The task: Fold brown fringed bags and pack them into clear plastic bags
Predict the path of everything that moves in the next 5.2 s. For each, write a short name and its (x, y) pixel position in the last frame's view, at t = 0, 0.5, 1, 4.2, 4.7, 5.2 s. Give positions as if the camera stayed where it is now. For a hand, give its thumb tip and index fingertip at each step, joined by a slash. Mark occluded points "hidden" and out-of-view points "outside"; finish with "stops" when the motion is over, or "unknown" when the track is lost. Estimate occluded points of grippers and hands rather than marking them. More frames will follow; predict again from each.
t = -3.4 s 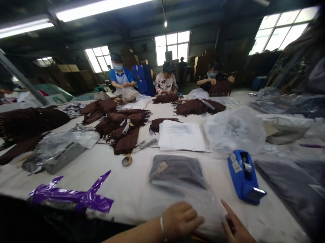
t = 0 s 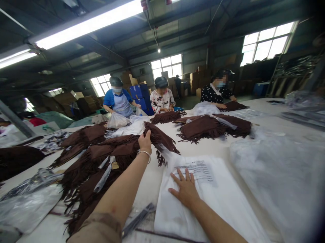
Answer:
brown fringed bag: (160, 138) (168, 153) (170, 171) (169, 176) stops
left hand: (150, 131)/(149, 131) (145, 153)/(145, 153) (148, 197)/(145, 184) unknown
right hand: (170, 189)/(172, 174) (171, 190)/(173, 177) (171, 195)/(172, 184) unknown

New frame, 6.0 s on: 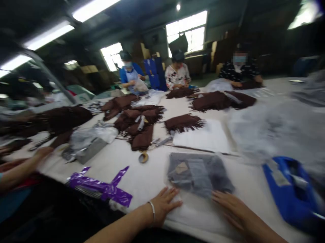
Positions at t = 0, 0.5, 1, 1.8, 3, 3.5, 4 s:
folded bag in clear plastic bag: (199, 177) (199, 179) (199, 180) (208, 196) (206, 193) stops

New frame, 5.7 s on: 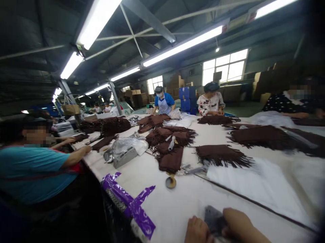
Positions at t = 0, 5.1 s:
left hand: (213, 233)/(206, 230) (183, 156)/(179, 151)

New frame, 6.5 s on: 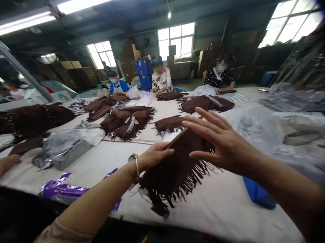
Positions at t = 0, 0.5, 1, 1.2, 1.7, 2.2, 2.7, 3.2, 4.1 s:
brown fringed bag: (178, 162) (188, 176) (180, 141) (186, 173) (187, 181) (189, 187) stops
left hand: (176, 152)/(180, 148) (152, 177)/(159, 177) (152, 145)/(163, 139) (161, 182)/(170, 175) (178, 191)/(183, 183) (189, 190)/(192, 175) (188, 194)/(191, 178) (140, 178)/(147, 171) (126, 204)/(130, 202)
right hand: (193, 150)/(190, 127) (197, 166)/(199, 167) (212, 159)/(200, 152) (213, 198)/(198, 191) (195, 192)/(188, 179) (219, 157)/(216, 147) (188, 181)/(186, 168) (170, 197)/(167, 180) (161, 216)/(156, 214)

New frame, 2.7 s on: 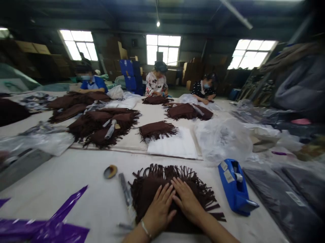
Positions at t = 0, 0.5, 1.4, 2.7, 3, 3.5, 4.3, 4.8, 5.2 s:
brown fringed bag: (170, 199) (170, 199) (170, 199) (170, 199) (170, 199) (174, 204) (182, 203) stops
left hand: (174, 213)/(178, 193) (118, 199)/(128, 188) (94, 242)/(101, 237) outside (129, 231)/(144, 231) (143, 191)/(149, 188) (171, 210)/(167, 194) (140, 198)/(141, 194) (147, 219)/(152, 210)
right hand: (174, 196)/(172, 181) (155, 219)/(151, 197) outside (162, 242)/(147, 221) (167, 225)/(151, 214) (175, 230)/(153, 213) outside/(158, 236) (157, 210)/(149, 198) (160, 205)/(154, 195)

